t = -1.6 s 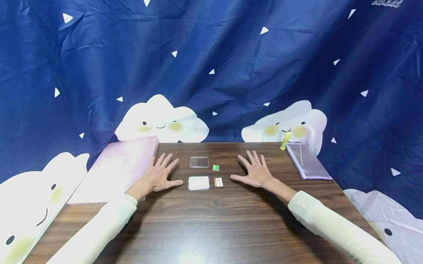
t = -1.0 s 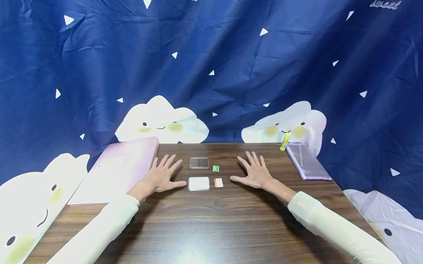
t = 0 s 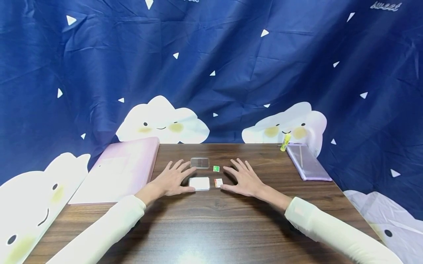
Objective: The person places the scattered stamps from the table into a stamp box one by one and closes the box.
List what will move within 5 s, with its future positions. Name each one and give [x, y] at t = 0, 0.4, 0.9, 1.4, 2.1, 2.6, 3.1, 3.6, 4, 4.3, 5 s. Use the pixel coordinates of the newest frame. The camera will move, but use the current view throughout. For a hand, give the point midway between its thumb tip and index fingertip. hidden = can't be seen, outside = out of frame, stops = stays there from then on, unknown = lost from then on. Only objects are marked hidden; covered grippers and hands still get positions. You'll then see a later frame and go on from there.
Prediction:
white and orange stamp: [219, 183] [219, 183] [219, 183] [219, 182] [218, 182] [217, 181] [216, 181] [215, 178] [209, 176] [204, 178] [198, 180]
right hand: [228, 176] [224, 180] [223, 181] [222, 182] [223, 182] [222, 181] [220, 180] [219, 175] [212, 173] [207, 174] [202, 177]

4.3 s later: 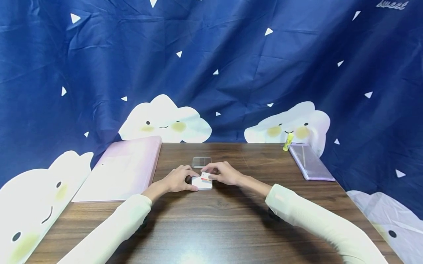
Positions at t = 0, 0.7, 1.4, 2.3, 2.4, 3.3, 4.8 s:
white and orange stamp: [206, 177] [201, 179] [198, 181] stops
right hand: [210, 173] [205, 176] [202, 179] [204, 181] [204, 181] [210, 176] [223, 165]

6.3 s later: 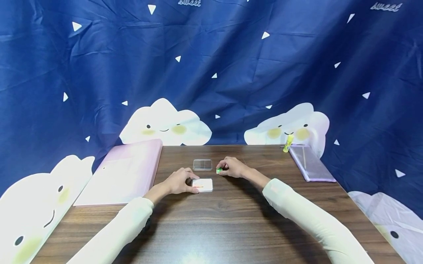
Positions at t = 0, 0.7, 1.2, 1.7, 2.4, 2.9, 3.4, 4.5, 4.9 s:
green stamp: [219, 171] [219, 171] [219, 170] [220, 170] [218, 171] [214, 175] [210, 181] [209, 184] [208, 184]
right hand: [223, 171] [223, 171] [223, 170] [224, 169] [222, 169] [218, 172] [214, 177] [213, 182] [213, 183]

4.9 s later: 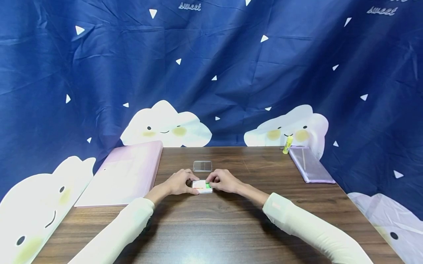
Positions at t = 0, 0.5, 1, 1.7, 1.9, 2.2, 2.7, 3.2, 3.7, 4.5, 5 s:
left hand: [204, 187] [204, 187] [203, 182] [198, 172] [197, 170] [197, 167] [200, 165] [200, 167] [200, 168] [199, 170] [199, 175]
right hand: [213, 184] [213, 184] [214, 181] [220, 172] [221, 169] [219, 166] [214, 165] [212, 167] [214, 168] [213, 169] [213, 175]

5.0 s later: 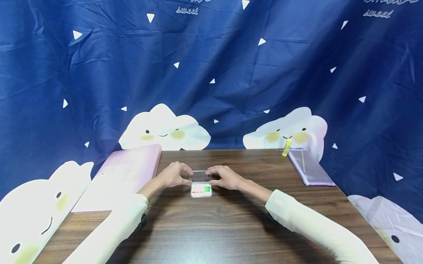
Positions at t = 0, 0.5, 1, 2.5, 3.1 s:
clear plastic box lid: [200, 177] [200, 183] [201, 187] stops
left hand: [197, 179] [197, 185] [198, 190] stops
right hand: [212, 178] [212, 184] [213, 188] stops

